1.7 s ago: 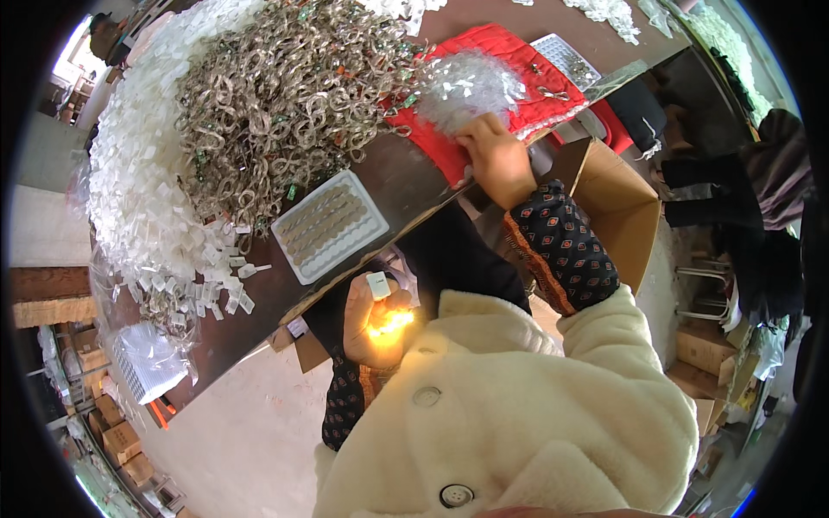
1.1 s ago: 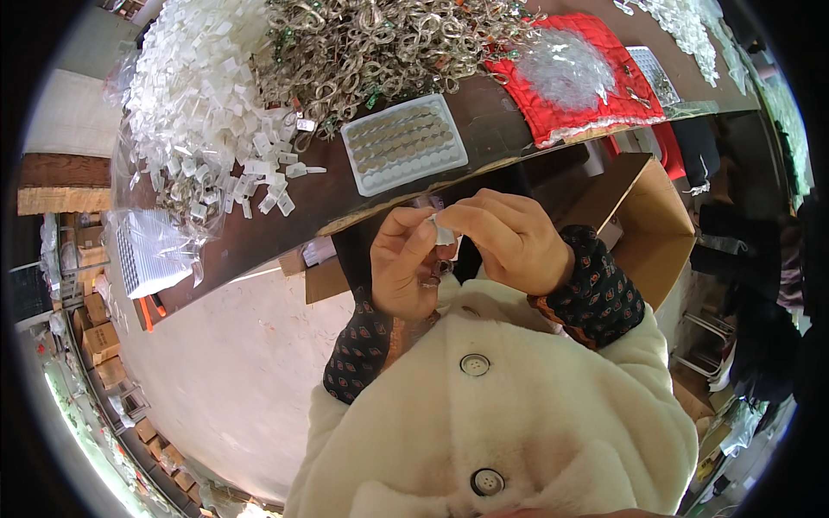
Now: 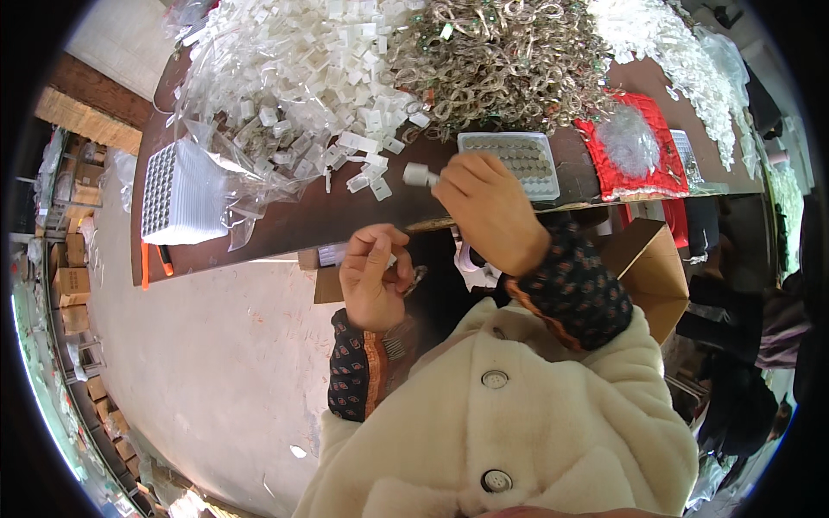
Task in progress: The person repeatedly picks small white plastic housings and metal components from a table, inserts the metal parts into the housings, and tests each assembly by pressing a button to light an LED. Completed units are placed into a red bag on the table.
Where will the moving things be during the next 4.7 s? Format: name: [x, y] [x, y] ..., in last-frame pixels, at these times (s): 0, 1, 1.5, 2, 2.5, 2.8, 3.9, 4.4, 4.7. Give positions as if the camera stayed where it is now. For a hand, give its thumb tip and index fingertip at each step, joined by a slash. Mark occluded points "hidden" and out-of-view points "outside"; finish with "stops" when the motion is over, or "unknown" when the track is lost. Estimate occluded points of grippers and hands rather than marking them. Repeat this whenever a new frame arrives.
white battery housing with LED string: [390, 262] hidden hidden hidden hidden hidden hidden hidden [532, 270]
white hinged plastic housing: [418, 175] [505, 245] [505, 246] [511, 249] [515, 240] [516, 239] [529, 225] [558, 216] [563, 255]
coiled LED wire with circuit board: hidden hidden hidden hidden hidden [588, 127] [624, 124] [629, 212] [598, 227]
left hand: [378, 238]/[387, 229] [496, 260]/[507, 247] [495, 258]/[504, 246] [500, 262]/[510, 249] [512, 257]/[514, 243] [515, 257]/[517, 242] [532, 241]/[531, 221] [555, 235]/[565, 210] [563, 276]/[563, 238]
right hand: [454, 210]/[447, 196] [581, 159]/[585, 152] [582, 131]/[588, 121] [591, 132]/[593, 123] [618, 95]/[617, 86] [607, 96]/[605, 89] [643, 100]/[635, 92] [657, 167]/[642, 148] [608, 216]/[612, 205]

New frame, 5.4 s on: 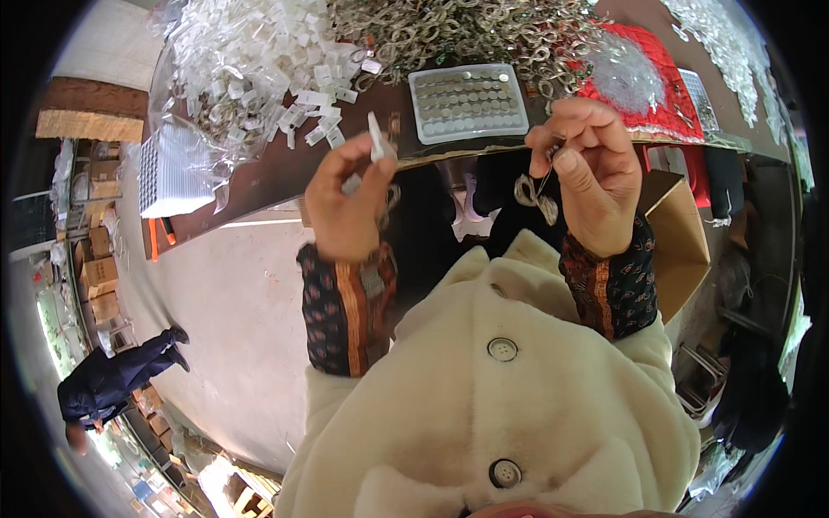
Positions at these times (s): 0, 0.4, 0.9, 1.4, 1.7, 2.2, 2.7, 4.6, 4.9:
white battery housing with LED string: [351, 185] [336, 164] hidden hidden hidden hidden hidden hidden hidden
white hinged plastic housing: [378, 140] [367, 126] [438, 169] [446, 176] [441, 170] [455, 174] [428, 199] [432, 158] [415, 155]
coiled LED wire with circuit board: [536, 194] [485, 170] [477, 172] [470, 175] [465, 176] hidden hidden [471, 201] [451, 199]
coiled LED wire with circuit board: [390, 201] [371, 124] stops
left hand: [387, 158]/[376, 140] [371, 139]/[358, 123] [443, 196]/[439, 171] [450, 197]/[440, 181] [454, 196]/[445, 173] [458, 208]/[445, 176] [443, 228]/[426, 200] [419, 184]/[416, 168] [405, 170]/[410, 163]
right hand: [555, 156]/[558, 110] [483, 182]/[485, 156] [469, 173]/[464, 170] [472, 185]/[465, 177] [483, 178]/[477, 166] [480, 197]/[470, 189] [475, 221]/[462, 202] [458, 194]/[453, 174] [472, 145]/[464, 127]

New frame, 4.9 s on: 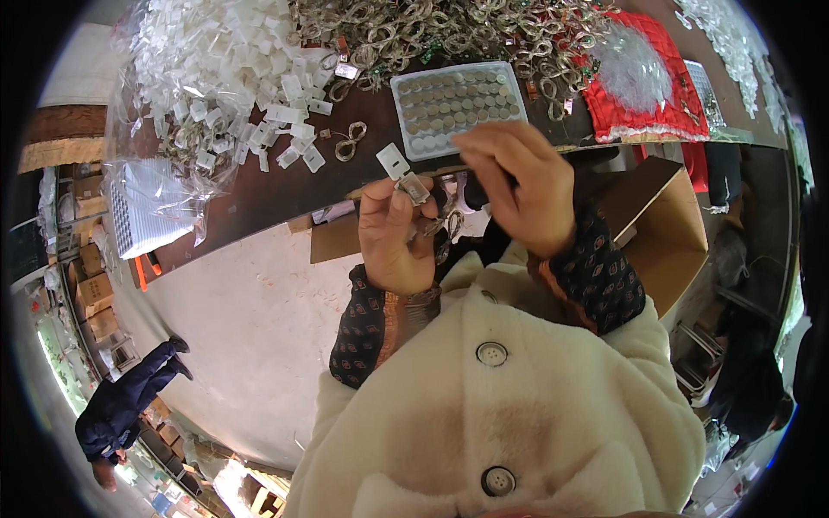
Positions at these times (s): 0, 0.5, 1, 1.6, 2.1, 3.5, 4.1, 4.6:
white hinged plastic housing: [403, 175] [399, 162] [411, 160] [400, 158] [407, 152] [432, 217] [437, 242] [451, 221]
coiled LED wire with circuit board: [447, 223] [436, 207] [440, 217] [425, 205] [427, 191] [442, 271] [443, 283] [463, 274]
left hand: [393, 193]/[398, 184] [386, 182]/[392, 171] [403, 191]/[400, 174] [386, 178]/[399, 167] [395, 174]/[406, 163] [407, 229]/[426, 211] [394, 235]/[435, 219] [423, 213]/[458, 203]
right hand: [469, 163]/[459, 146] [449, 131]/[435, 117] [441, 189]/[411, 163] [443, 141]/[426, 124] [443, 173]/[428, 159] [441, 210]/[436, 192] [453, 248]/[446, 248] [478, 247]/[469, 227]

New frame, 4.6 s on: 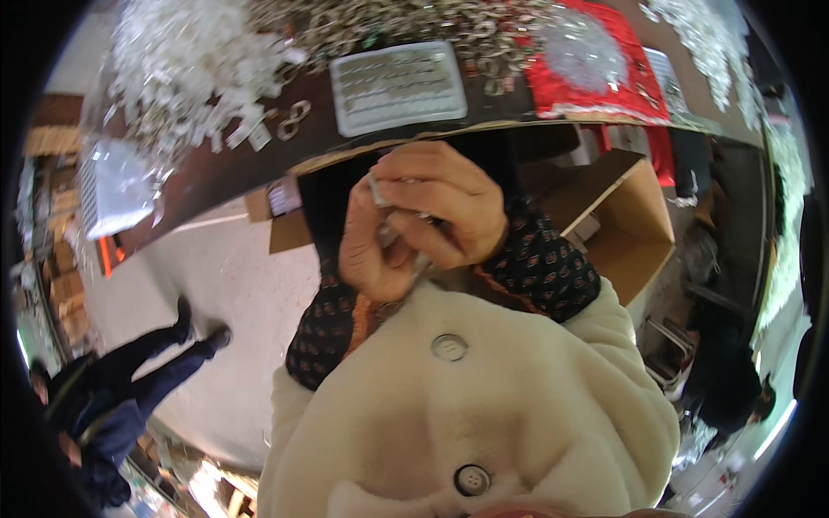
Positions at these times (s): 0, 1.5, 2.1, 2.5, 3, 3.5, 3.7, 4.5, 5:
white hinged plastic housing: [378, 190] [427, 192] [406, 194] [361, 207] [277, 232] [291, 219] [295, 217] hidden hidden
coiled LED wire with circuit board: [395, 246] [415, 242] [403, 245] [356, 243] [293, 245] hidden hidden hidden hidden
coiled LED wire with circuit board: [294, 119] [294, 119] [294, 119] [294, 119] [308, 156] [324, 199] [331, 190] [378, 195] [379, 180]
left hand: [354, 184]/[392, 177] [414, 194]/[414, 174] [386, 193]/[393, 177] [346, 206]/[347, 193] [259, 202]/[269, 193] [312, 205]/[315, 196] [312, 195]/[311, 178] [254, 142]/[239, 118] [367, 182]/[363, 156]
right hand: [403, 214]/[389, 191] [463, 197]/[451, 177] [431, 194]/[428, 182] [377, 195]/[373, 190] [294, 119]/[276, 105] [335, 197]/[308, 184] [349, 190]/[323, 171] [382, 183]/[365, 161] [368, 162]/[358, 142]

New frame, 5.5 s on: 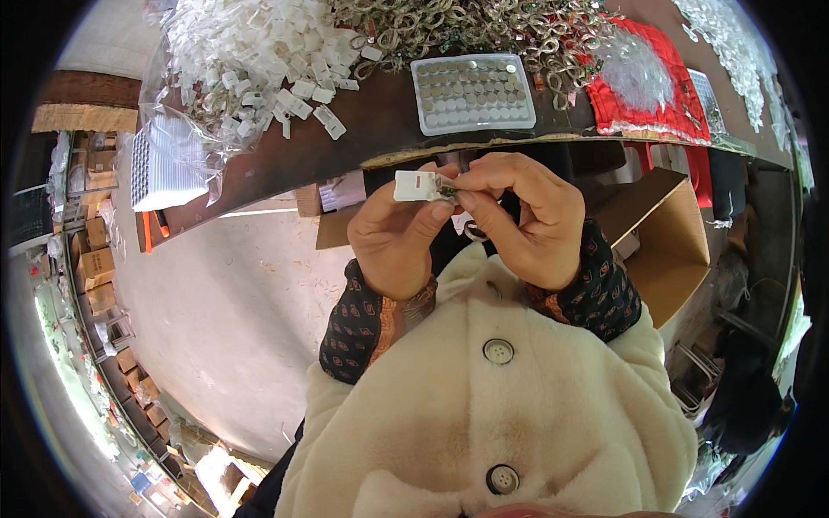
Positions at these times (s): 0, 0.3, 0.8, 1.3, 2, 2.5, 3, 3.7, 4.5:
coiled LED wire with circuit board: [471, 223] [478, 236] [480, 233] [451, 224] [452, 237] [484, 235] [467, 247] [462, 204] [465, 188]
white hinged plastic housing: [420, 186] [419, 194] [419, 191] [404, 174] [406, 177] [405, 198] [398, 206] [414, 162] [436, 150]
left hand: [440, 210]/[427, 173] [442, 219]/[426, 179] [444, 215]/[424, 184] [429, 199]/[402, 184] [400, 202]/[398, 188] [402, 222]/[396, 203] [397, 229]/[384, 217] [393, 178]/[438, 158] [427, 169]/[425, 155]
right hand: [472, 201]/[465, 183] [467, 209]/[461, 195] [461, 212]/[453, 194] [449, 203]/[440, 177] [449, 209]/[465, 196] [458, 227]/[452, 213] [441, 241]/[442, 220] [447, 199]/[444, 169] [501, 113]/[491, 96]

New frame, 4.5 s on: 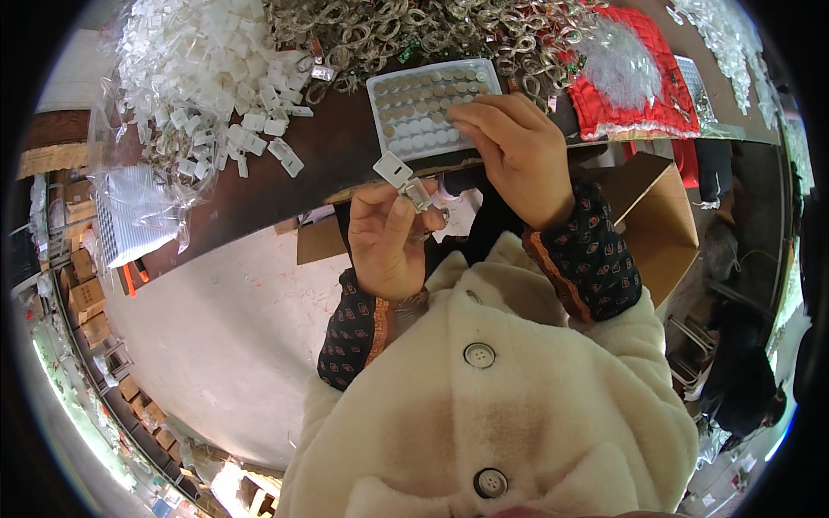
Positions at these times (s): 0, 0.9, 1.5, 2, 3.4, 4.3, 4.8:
coiled LED wire with circuit board: [438, 220] [408, 220] [416, 222] [396, 223] [423, 269] [469, 247] [470, 239]
white hinged plastic housing: [403, 180] [391, 171] [389, 176] [373, 172] [426, 222] [467, 209] [469, 201]
left hand: [395, 204]/[391, 187] [382, 197]/[377, 180] [388, 207]/[378, 188] [366, 195]/[362, 184] [400, 226]/[409, 221] [439, 199]/[461, 204] [441, 193]/[461, 199]
right hand: [473, 130]/[461, 113] [459, 126]/[436, 110] [430, 208]/[402, 180] [425, 152]/[394, 124] [435, 223]/[423, 208] [524, 206]/[519, 178] [608, 116]/[615, 109]

